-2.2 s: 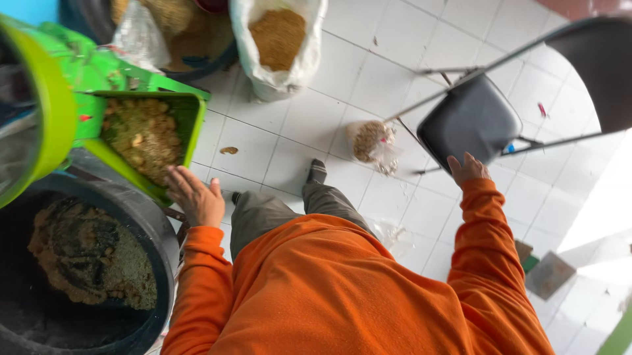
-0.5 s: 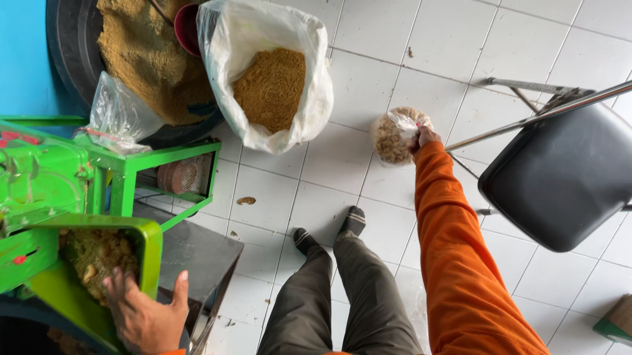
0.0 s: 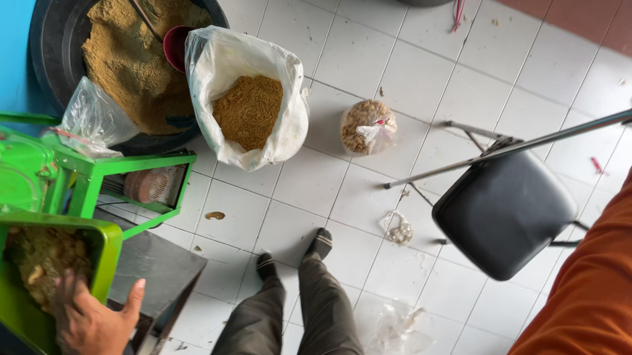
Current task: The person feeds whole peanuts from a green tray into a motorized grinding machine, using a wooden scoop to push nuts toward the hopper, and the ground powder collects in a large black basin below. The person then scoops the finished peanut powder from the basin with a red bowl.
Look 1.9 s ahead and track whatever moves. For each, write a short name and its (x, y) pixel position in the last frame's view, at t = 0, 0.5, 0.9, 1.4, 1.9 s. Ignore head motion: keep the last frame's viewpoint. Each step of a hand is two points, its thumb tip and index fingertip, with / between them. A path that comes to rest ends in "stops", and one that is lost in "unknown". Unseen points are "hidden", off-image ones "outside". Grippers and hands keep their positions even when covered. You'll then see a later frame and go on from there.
black folding chair: (506, 205) (475, 247) (398, 290) (323, 265) (339, 235)
left hand: (144, 273)/(79, 274) (147, 268)/(86, 259) (167, 271)/(101, 247) (170, 280)/(125, 251) (159, 288)/(133, 261)

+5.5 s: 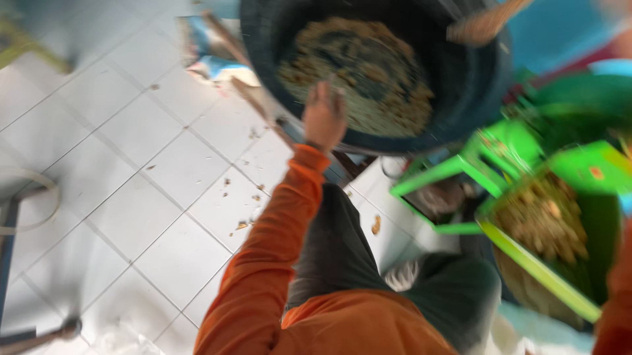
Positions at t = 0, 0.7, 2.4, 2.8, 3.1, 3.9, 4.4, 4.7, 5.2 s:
red and black bowl: hidden (331, 77) (349, 88) (359, 88) stops
long wooden spatula: (489, 22) (359, 107) outside outside (621, 276) outside (615, 254) (619, 263) (617, 261)
left hand: (345, 82)/(333, 62) (351, 111)/(353, 90) (354, 109)/(344, 80) (493, 192)/(504, 181) (523, 201)/(524, 204) (501, 199)/(503, 198) (513, 210)/(505, 196) (522, 214)/(511, 196) (523, 213)/(513, 198)
right hand: (529, 49)/(576, 43) (357, 115)/(349, 110) outside outside (616, 316)/outside outside (613, 294)/outside (622, 296)/outside (618, 296)/outside

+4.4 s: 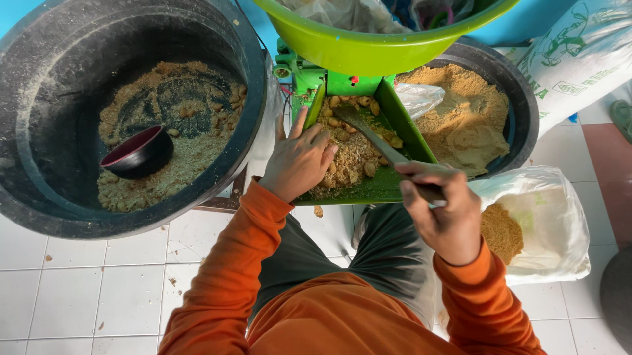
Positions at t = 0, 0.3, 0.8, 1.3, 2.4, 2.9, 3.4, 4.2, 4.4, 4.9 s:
right hand: (405, 181)/(424, 176) (413, 177)/(444, 179) (417, 174)/(446, 177) (405, 174)/(430, 174) (407, 181)/(429, 180) (399, 180)/(423, 178) (395, 178)/(419, 177) (393, 177)/(419, 175) (393, 172)/(416, 172) (393, 182)/(415, 180)

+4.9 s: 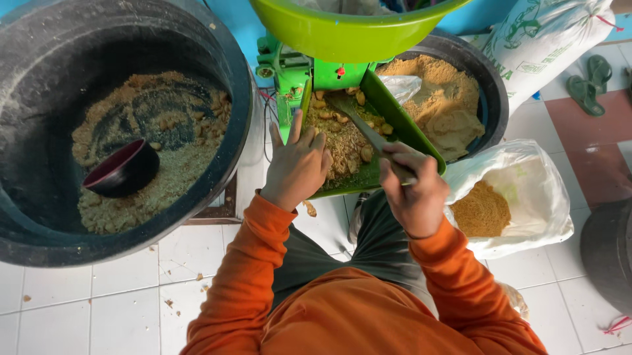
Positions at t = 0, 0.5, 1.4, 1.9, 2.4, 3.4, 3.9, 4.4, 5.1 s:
long wooden spatula: (370, 134) (390, 136) (365, 129) (397, 134) (401, 137) (449, 163) (380, 137) (361, 134) (444, 151)
left hand: (326, 152)/(319, 138) (325, 154)/(320, 136) (324, 156)/(319, 138) (323, 128)/(335, 117) (315, 122)/(321, 122) (306, 152)/(310, 149) (301, 149)/(310, 146) (302, 144)/(315, 135) (313, 149)/(319, 142)
right hand: (384, 166)/(406, 161) (400, 158)/(419, 157) (377, 163)/(392, 156) (418, 165)/(440, 159) (415, 164)/(438, 158) (488, 189)/(519, 186) (403, 166)/(426, 159) (376, 168)/(396, 162) (477, 175)/(503, 173)

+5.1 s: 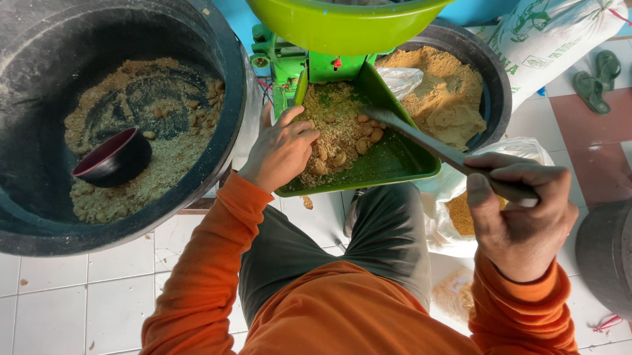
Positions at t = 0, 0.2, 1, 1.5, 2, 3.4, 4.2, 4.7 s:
long wooden spatula: (439, 150) (385, 127) (431, 152) (385, 144) (381, 141) (351, 137) (365, 133) (418, 160)
right hand: (472, 176)/(498, 175) (402, 157)/(431, 145) (470, 177)/(499, 174) (406, 169)/(429, 168) (394, 168)/(417, 167) (369, 167)/(389, 164) (377, 164)/(393, 159) (466, 181)/(486, 178)

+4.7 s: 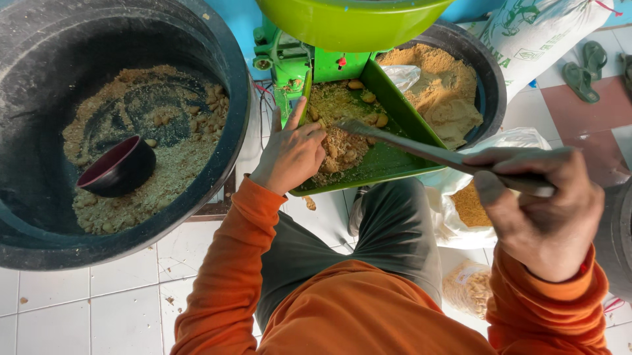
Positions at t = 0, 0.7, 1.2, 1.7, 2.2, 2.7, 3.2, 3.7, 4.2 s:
long wooden spatula: (433, 154) (358, 128) (404, 138) (362, 131) (387, 135) (368, 131) (390, 154) (357, 136) (356, 125)
right hand: (483, 172)/(503, 168) (373, 166)/(390, 159) (432, 166)/(450, 160) (377, 167)/(395, 160) (412, 166)/(429, 163) (383, 162)/(397, 156) (434, 177)/(458, 172) (370, 168)/(384, 162) (368, 166)/(382, 160)

